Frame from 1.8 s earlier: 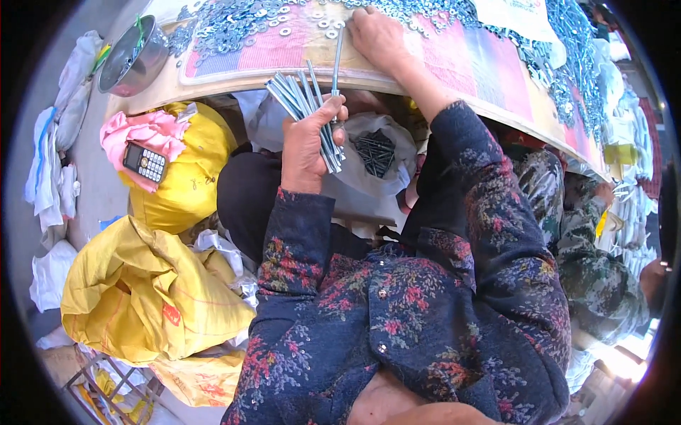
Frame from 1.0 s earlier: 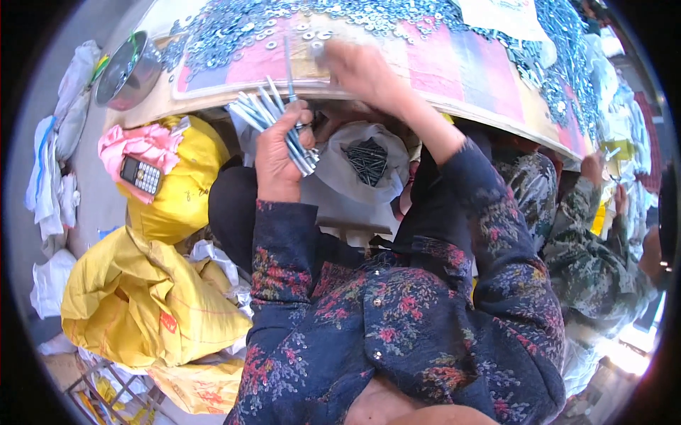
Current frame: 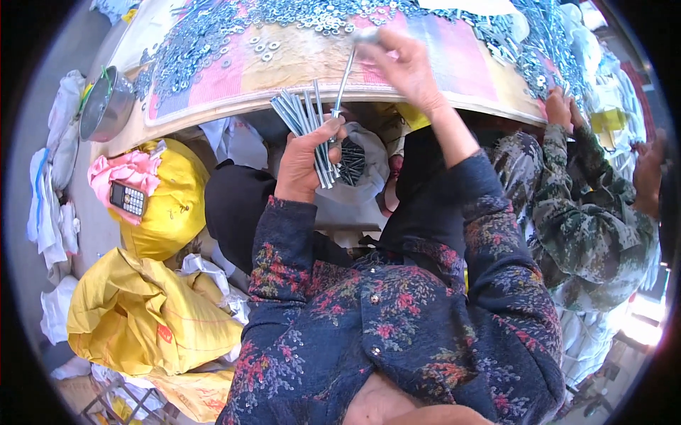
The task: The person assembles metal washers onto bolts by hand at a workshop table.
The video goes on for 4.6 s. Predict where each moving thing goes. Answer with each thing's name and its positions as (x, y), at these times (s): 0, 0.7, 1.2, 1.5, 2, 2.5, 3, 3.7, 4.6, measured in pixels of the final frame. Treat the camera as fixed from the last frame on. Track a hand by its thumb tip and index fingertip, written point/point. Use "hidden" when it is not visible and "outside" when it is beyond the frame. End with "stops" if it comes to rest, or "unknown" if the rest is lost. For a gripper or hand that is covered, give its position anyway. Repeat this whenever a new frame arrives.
bundle of long metal bolts: (310, 132) (325, 138) (320, 128) (308, 129) (275, 125) (258, 119) (248, 115) (254, 135) (321, 133)
long metal bolt: (345, 80) (341, 89) (359, 79) (346, 76) (292, 70) (280, 71) (269, 73) hidden (350, 103)
left hand: (334, 122)/(335, 116) (341, 129)/(345, 123) (348, 125)/(348, 116) (335, 122)/(337, 116) (301, 111)/(301, 108) (284, 109)/(290, 105) (276, 118)/(280, 106) (284, 132)/(284, 124) (345, 133)/(354, 131)
right hand: (359, 49)/(364, 50) (389, 22)/(395, 26) (373, 49)/(372, 60) (367, 30)/(364, 42) (310, 75)/(320, 76) (258, 148)/(252, 131) (266, 173)/(255, 160) (275, 143)/(266, 144) (349, 90)/(346, 105)

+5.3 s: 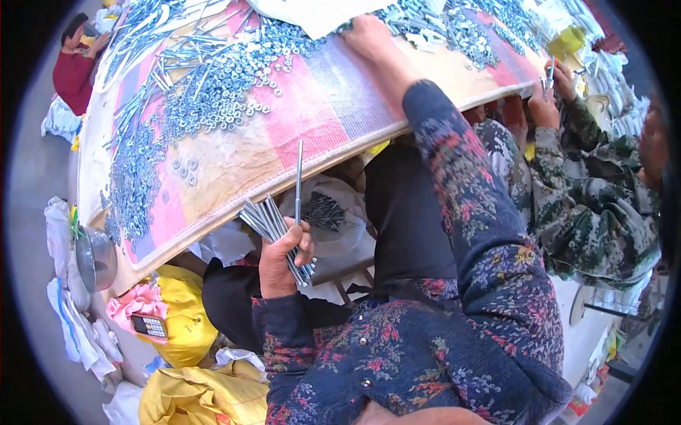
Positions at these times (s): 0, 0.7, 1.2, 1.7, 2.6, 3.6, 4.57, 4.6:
bundle of long metal bolts: (276, 236) (267, 238) (244, 260) (213, 279) (239, 250) (252, 244) (249, 248) (247, 248)
long metal bolt: (299, 181) (286, 181) (251, 222) (191, 237) (229, 201) (258, 198) (253, 203) (250, 205)
short metal sleeve: hidden (314, 95) (244, 202) hidden hidden hidden hidden hidden
left hand: (295, 225)/(302, 225) (289, 226)/(293, 226) (262, 248)/(265, 246) (218, 263)/(222, 254) (253, 234)/(256, 226) (275, 235)/(275, 227) (272, 239)/(269, 238) (268, 240)/(264, 237)
right hand: (346, 26)/(357, 23) (318, 79)/(323, 97) (228, 187)/(227, 183) (184, 169)/(193, 157) (263, 206)/(260, 204) (237, 166)/(247, 166) (237, 181)/(246, 172) (234, 188)/(246, 174)

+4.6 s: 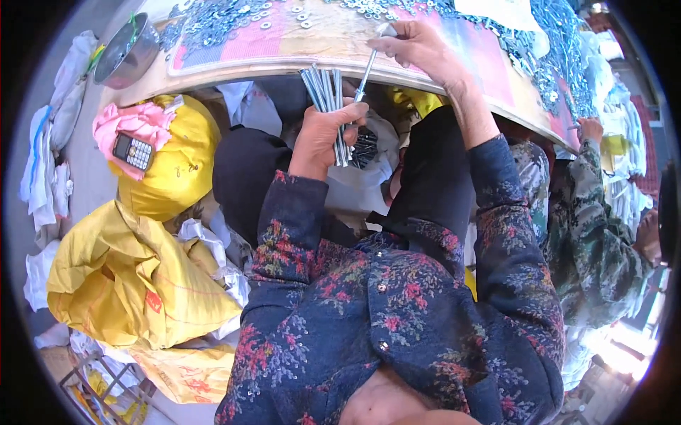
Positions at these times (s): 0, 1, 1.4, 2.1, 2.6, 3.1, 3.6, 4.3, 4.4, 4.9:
bundle of long metal bolts: (330, 106) (295, 103) (264, 99) (290, 123) (331, 120) (400, 115) (394, 115) (366, 108) (359, 106) (339, 112)
long metal bolt: (367, 71) (315, 55) (295, 59) hidden hidden hidden hidden hidden hidden hidden
long metal bolt: hidden hidden hidden hidden hidden hidden (433, 99) (409, 76) (400, 73) (376, 83)
short metal sleeve: hidden hidden hidden hidden hidden hidden hidden (452, 43) (447, 43) (382, 67)
left hand: (359, 108)/(354, 106) (319, 95)/(320, 87) (308, 96)/(306, 95) (316, 115)/(319, 108) (360, 120)/(360, 121) (420, 118)/(422, 125) (413, 121)/(413, 131) (398, 109)/(396, 115) (390, 107)/(388, 113) (371, 110)/(369, 116)
right hand: (369, 49)/(375, 51) (326, 98)/(323, 78) (307, 121)/(303, 109) (318, 91)/(313, 107) (357, 99)/(352, 115) (438, 75)/(430, 75) (483, 69)/(479, 73) (458, 39)/(457, 45) (452, 32)/(446, 42) (373, 39)/(377, 43)

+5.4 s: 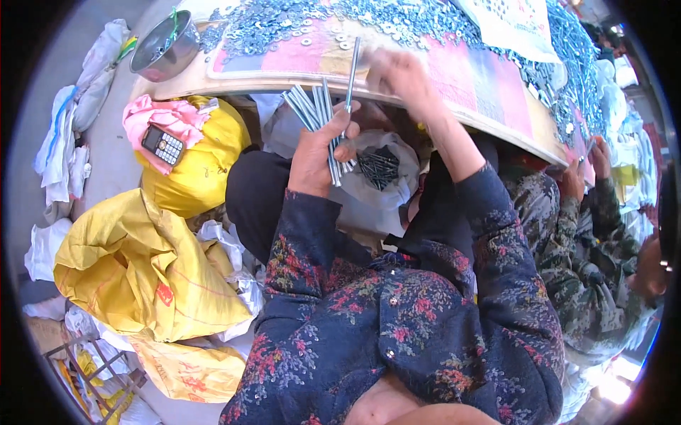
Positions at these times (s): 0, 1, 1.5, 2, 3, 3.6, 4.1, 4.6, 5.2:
bundle of long metal bolts: (320, 123) (367, 122) (349, 116) (362, 121) (356, 123) (364, 126) (329, 116) (303, 119) (328, 123)
long metal bolt: (352, 74) (402, 85) (379, 78) (396, 87) (394, 89) (404, 94) (365, 85) (322, 84) (357, 78)
left hand: (345, 113)/(352, 109) (395, 120)/(398, 121) (381, 112)/(381, 111) (393, 119)/(388, 116) (387, 125)/(381, 123) (394, 128)/(390, 127) (360, 114)/(357, 113) (341, 108)/(336, 103) (359, 116)/(357, 114)
right hand: (360, 65)/(359, 78) (411, 62)/(406, 69) (407, 57)/(408, 49) (409, 45)/(415, 43) (426, 41)/(435, 43) (413, 74)/(413, 76) (401, 74)/(362, 78) (408, 94)/(364, 103) (382, 87)/(366, 94)

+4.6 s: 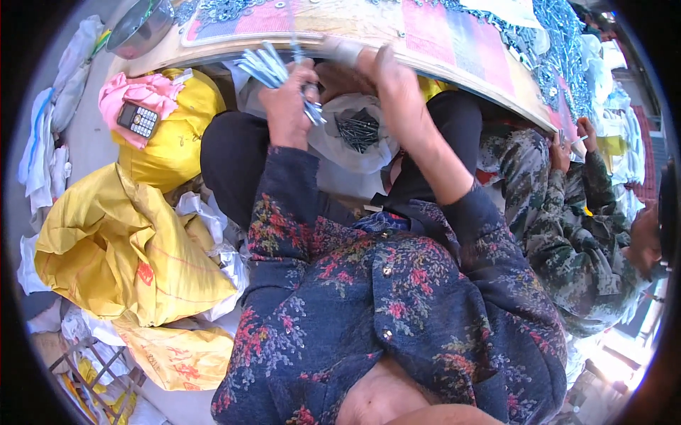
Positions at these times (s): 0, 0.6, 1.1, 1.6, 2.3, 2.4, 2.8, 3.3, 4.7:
bundle of long metal bolts: (277, 79) (303, 80) (305, 80) (293, 69) (314, 87) (328, 94) (323, 83) (363, 98) (356, 89)
long metal bolt: (296, 42) (331, 35) (326, 27) (324, 35) (345, 50) (366, 66) hidden hidden hidden
left hand: (316, 65)/(311, 61) (334, 71)/(332, 70) (338, 70)/(337, 69) (326, 73)/(332, 70) (346, 86)/(346, 87) (356, 95)/(355, 97) (348, 96)/(352, 93) (380, 101)/(383, 108) (384, 95)/(382, 101)
right hand: (384, 40)/(339, 55) (357, 38)/(341, 49) (331, 65)/(331, 56) (299, 110)/(304, 101) (366, 79)/(360, 74) (360, 80)/(356, 84) (366, 80)/(363, 81) (408, 52)/(399, 61) (405, 50)/(397, 48)

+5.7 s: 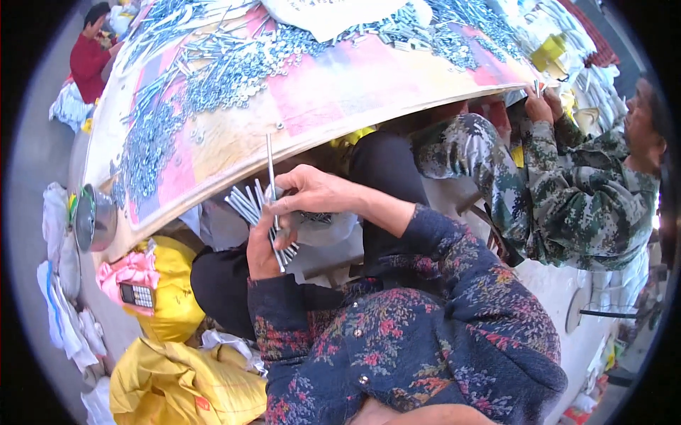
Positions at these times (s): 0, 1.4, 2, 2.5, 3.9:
bundle of long metal bolts: (259, 216) (253, 210) (236, 212) (251, 208) (251, 203)
long metal bolt: (271, 167) (257, 160) (232, 163) (256, 157) (257, 152)
left hand: (265, 205)/(278, 197) (271, 195)/(273, 188) (248, 193)/(256, 185) (264, 192)/(272, 188) (272, 189)/(269, 185)
right hand: (275, 208)/(275, 208) (255, 128)/(262, 131) (243, 159)/(249, 158) (249, 128)/(252, 129) (264, 87)/(268, 89)

